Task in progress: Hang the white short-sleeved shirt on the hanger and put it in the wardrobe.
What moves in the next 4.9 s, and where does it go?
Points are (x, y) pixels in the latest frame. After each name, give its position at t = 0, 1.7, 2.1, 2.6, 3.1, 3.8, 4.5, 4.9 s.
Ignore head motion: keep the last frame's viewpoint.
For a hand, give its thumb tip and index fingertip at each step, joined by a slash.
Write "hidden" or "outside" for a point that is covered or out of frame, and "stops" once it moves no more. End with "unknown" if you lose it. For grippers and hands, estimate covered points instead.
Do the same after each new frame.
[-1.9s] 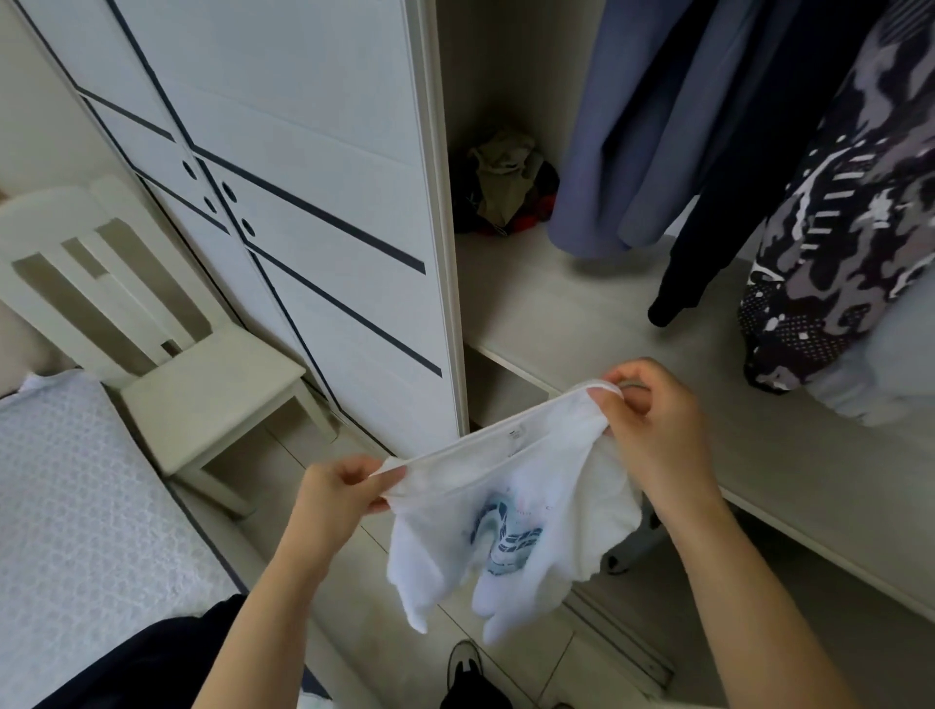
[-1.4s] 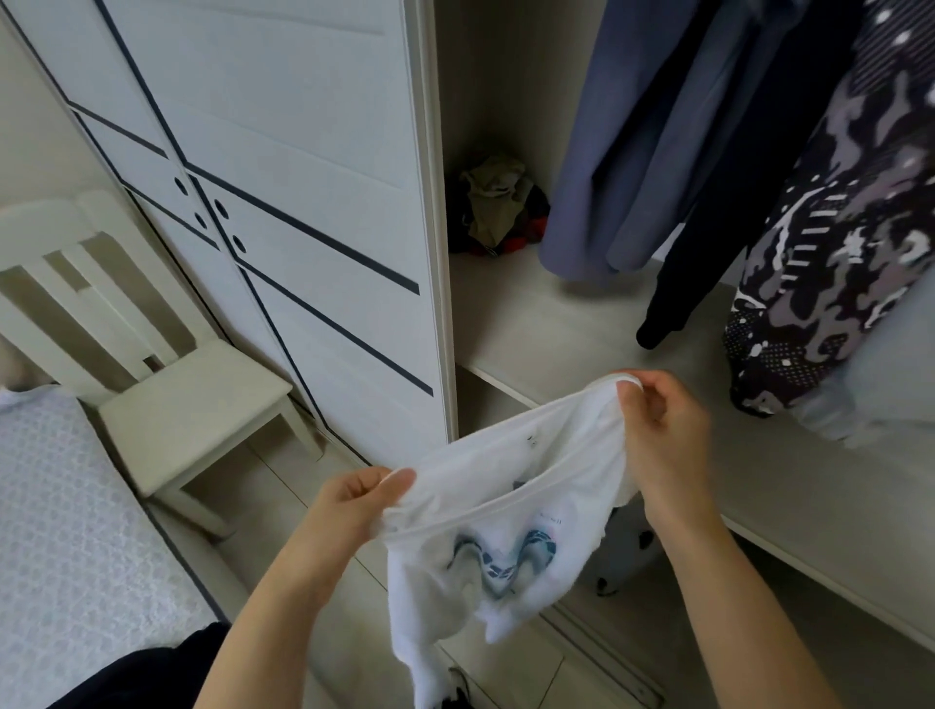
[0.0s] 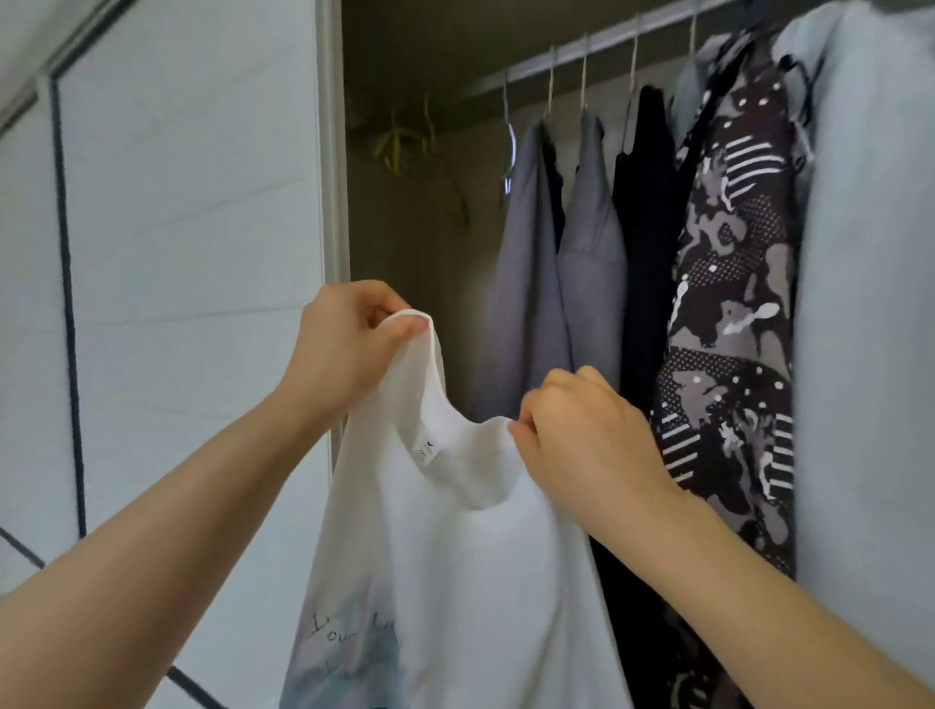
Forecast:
white printed short-sleeved shirt: (446, 570) (407, 353) (409, 369) (413, 428) (359, 586) outside outside outside
lavender wire hanger: (510, 153) (493, 150) (480, 150) (572, 269) (725, 323) outside outside outside
left hand: (418, 307)/(415, 322) (388, 212)/(382, 194) (388, 203)/(381, 196) (396, 156)/(386, 151) (327, 237)/(313, 252) (134, 576)/(95, 622) outside outside
right hand: (527, 405)/(533, 424) (484, 139)/(495, 130) (474, 123)/(475, 131) (546, 219)/(538, 214) (663, 224)/(637, 260) (475, 611)/(499, 694) outside outside

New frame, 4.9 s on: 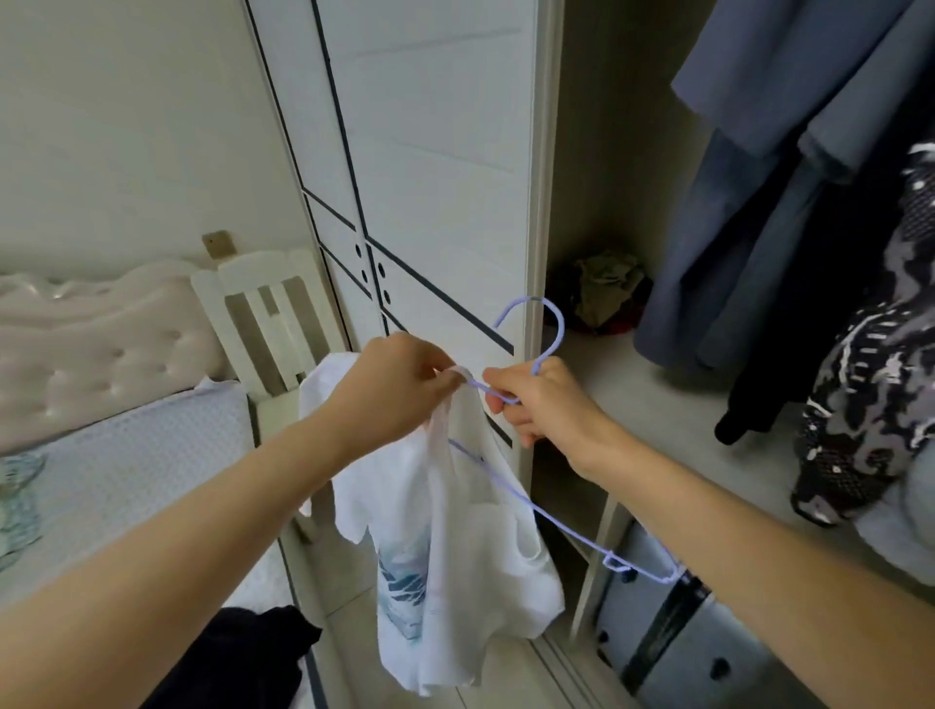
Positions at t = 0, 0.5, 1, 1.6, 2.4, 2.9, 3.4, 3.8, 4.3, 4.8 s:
white printed short-sleeved shirt: (438, 526) (460, 543) (444, 555) (430, 562) (461, 572) (469, 569) (478, 569) (478, 571) (502, 594) (511, 592)
lavender wire hanger: (508, 436) (521, 427) (531, 405) (519, 416) (479, 458) (499, 452) (500, 433) (491, 440) (497, 441) (516, 421)
left hand: (462, 367)/(449, 393) (481, 389)/(467, 408) (477, 391)/(468, 410) (463, 403)/(460, 417) (416, 440)/(411, 449) (439, 438)/(428, 456) (440, 427)/(435, 439) (439, 425)/(432, 435) (442, 428)/(440, 426) (405, 429)/(397, 435)
right hand: (485, 377)/(500, 409) (524, 363)/(522, 374) (489, 450)/(484, 411) (459, 496)/(466, 497) (626, 552)/(623, 548) (584, 501)/(567, 489) (617, 440)/(618, 449) (591, 455)/(585, 478) (593, 451)/(559, 439) (611, 443)/(603, 431)

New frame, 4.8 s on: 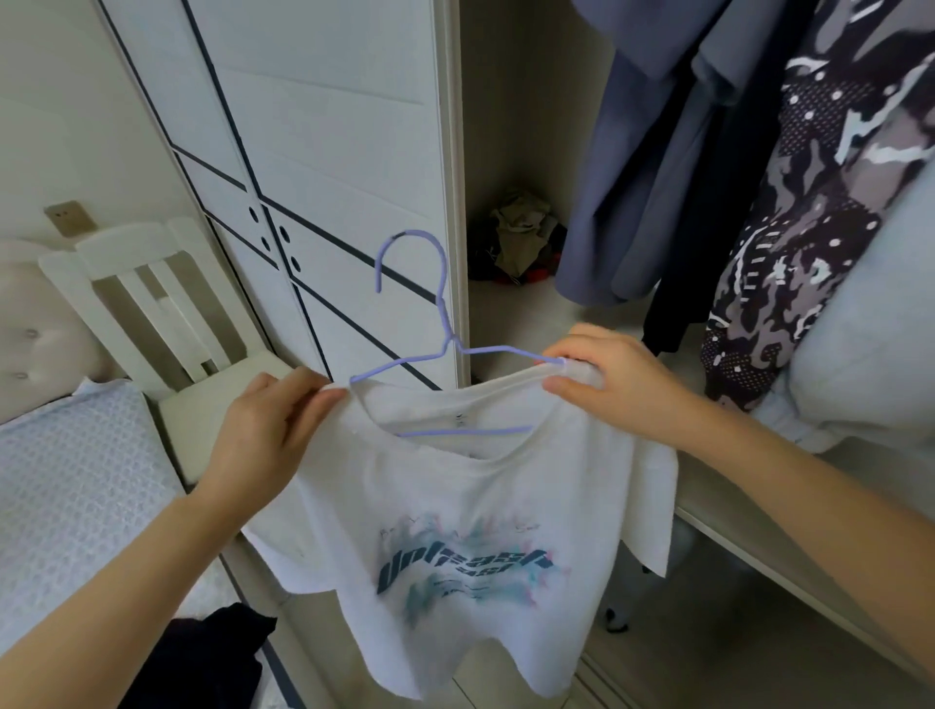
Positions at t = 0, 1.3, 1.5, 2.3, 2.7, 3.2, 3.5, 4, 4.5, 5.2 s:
white printed short-sleeved shirt: (467, 534) (467, 502) (462, 501) (639, 448) (660, 339) (632, 206) (582, 76) outside outside outside
lavender wire hanger: (453, 368) (409, 343) (408, 341) (691, 161) outside outside outside hidden outside outside
left hand: (336, 391)/(329, 401) (451, 334)/(460, 326) (449, 337)/(454, 328) (671, 178)/(678, 205) (619, 56)/(604, 108) outside outside outside outside outside
right hand: (547, 377)/(538, 367) (535, 364)/(541, 390) (529, 399)/(518, 397) (708, 288)/(662, 274) (653, 141)/(650, 123) outside outside outside outside outside

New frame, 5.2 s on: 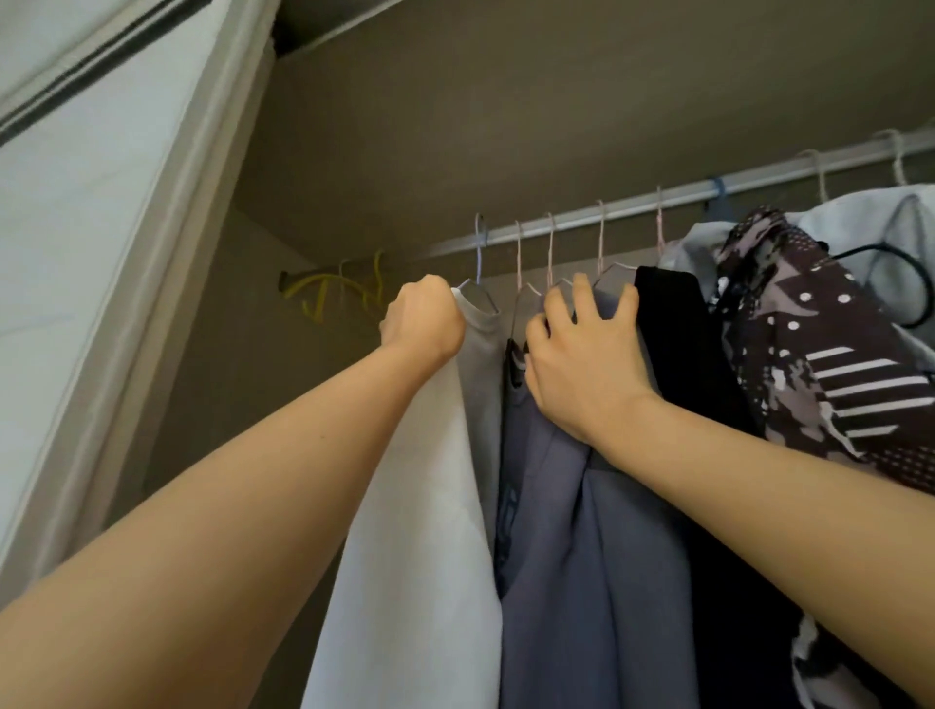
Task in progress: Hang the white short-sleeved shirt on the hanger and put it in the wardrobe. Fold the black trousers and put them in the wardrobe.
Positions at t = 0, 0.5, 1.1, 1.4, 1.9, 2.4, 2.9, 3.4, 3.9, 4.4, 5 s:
white printed short-sleeved shirt: (424, 526) (412, 525) (405, 571) (375, 621) outside outside hidden hidden hidden hidden hidden
lavender wire hanger: (478, 285) (488, 265) (477, 294) (490, 279) hidden hidden hidden hidden hidden hidden hidden
left hand: (436, 306)/(440, 309) (447, 282)/(446, 281) (428, 332)/(424, 317) (403, 416)/(399, 379) outside unknown
right hand: (541, 356)/(555, 320) (519, 361)/(534, 326) (517, 380)/(533, 339) (513, 449)/(526, 391) outside unknown

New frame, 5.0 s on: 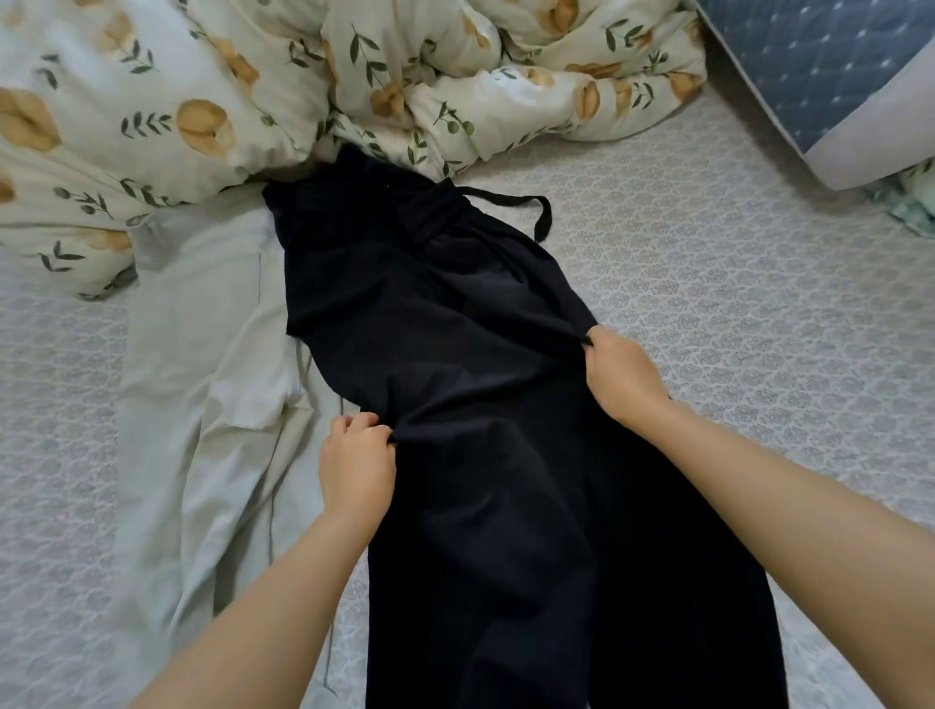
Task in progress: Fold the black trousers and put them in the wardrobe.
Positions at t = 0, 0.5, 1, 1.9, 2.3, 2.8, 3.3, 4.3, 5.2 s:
black drawstring trousers: (511, 475) (474, 490) (521, 630) outside outside outside hidden hidden hidden
left hand: (382, 445)/(387, 448) (391, 496)/(399, 522) (445, 487)/(405, 506) outside unknown
right hand: (593, 343)/(595, 361) (507, 487)/(496, 474) outside outside unknown

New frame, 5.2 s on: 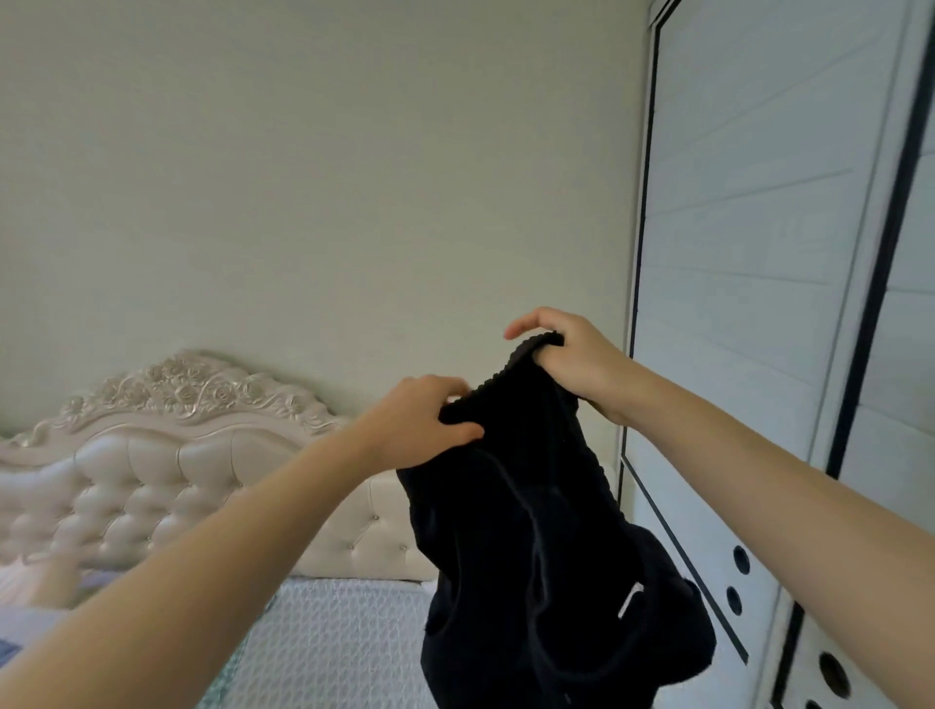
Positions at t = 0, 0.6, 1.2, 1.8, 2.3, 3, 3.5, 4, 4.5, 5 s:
black drawstring trousers: (533, 563) (453, 542) (427, 514) (508, 517) (493, 443) (490, 414) (456, 357) (276, 477) (246, 625) (251, 625)
left hand: (481, 426)/(472, 419) (451, 281)/(457, 278) (361, 237)/(379, 249) (387, 406)/(321, 374) (335, 245)/(337, 266) (311, 131)/(298, 135) outside (40, 214)/outside (110, 520)/(91, 523) (120, 574)/(106, 585)
right hand: (544, 354)/(504, 341) (558, 419)/(543, 384) (612, 449)/(605, 447) (665, 336)/(667, 336) (699, 244)/(679, 259) (706, 141)/(685, 168) (709, 10)/outside (433, 230)/(429, 228) (329, 446)/(333, 453) (305, 479)/(311, 482)

